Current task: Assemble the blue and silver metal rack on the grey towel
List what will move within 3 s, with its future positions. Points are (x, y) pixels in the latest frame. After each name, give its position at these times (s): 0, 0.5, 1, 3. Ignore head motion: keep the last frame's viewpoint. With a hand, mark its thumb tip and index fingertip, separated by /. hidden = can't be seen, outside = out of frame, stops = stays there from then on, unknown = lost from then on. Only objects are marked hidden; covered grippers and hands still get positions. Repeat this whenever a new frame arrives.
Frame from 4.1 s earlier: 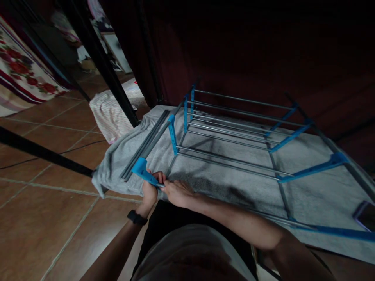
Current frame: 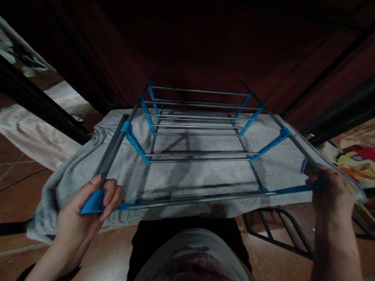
blue and silver metal rack: (200, 144) (200, 145) (195, 142) (205, 134)
right hand: (329, 174)/(338, 175) (349, 176)/(321, 166) (272, 199)/(272, 191) (269, 194)/(268, 187)

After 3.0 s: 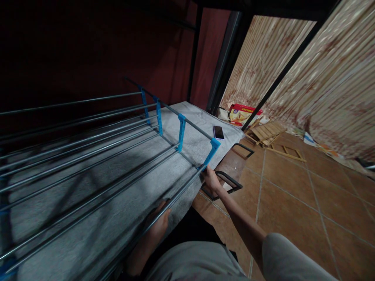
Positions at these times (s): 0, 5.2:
blue and silver metal rack: (108, 160) (103, 181)
left hand: (168, 210)/(173, 205) (129, 278)/(134, 261)
right hand: (202, 173)/(200, 167) (171, 227)/(159, 222)

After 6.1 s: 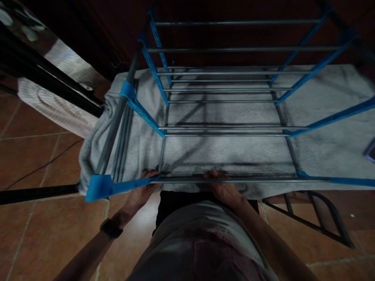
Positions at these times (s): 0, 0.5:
right hand: (210, 183)/(204, 180) (204, 186)/(195, 179)

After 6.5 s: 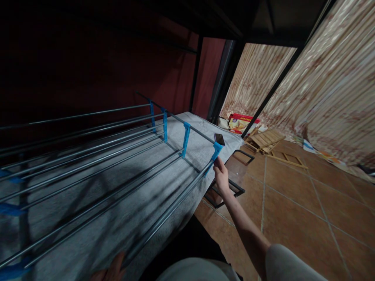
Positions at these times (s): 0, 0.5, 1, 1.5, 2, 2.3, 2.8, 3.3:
blue and silver metal rack: (111, 168) (111, 168) (111, 168) (111, 168) (111, 168) (112, 173) (113, 182) (112, 182)
silver metal rod: (176, 205) (175, 205) (166, 215) (146, 238) (155, 231) (152, 233) (138, 245) (144, 239)
right hand: (214, 168)/(214, 156) (214, 169)/(215, 156) (211, 173)/(219, 159) (154, 242)/(134, 248) (158, 239)/(137, 247) (156, 242)/(137, 247) outside outside

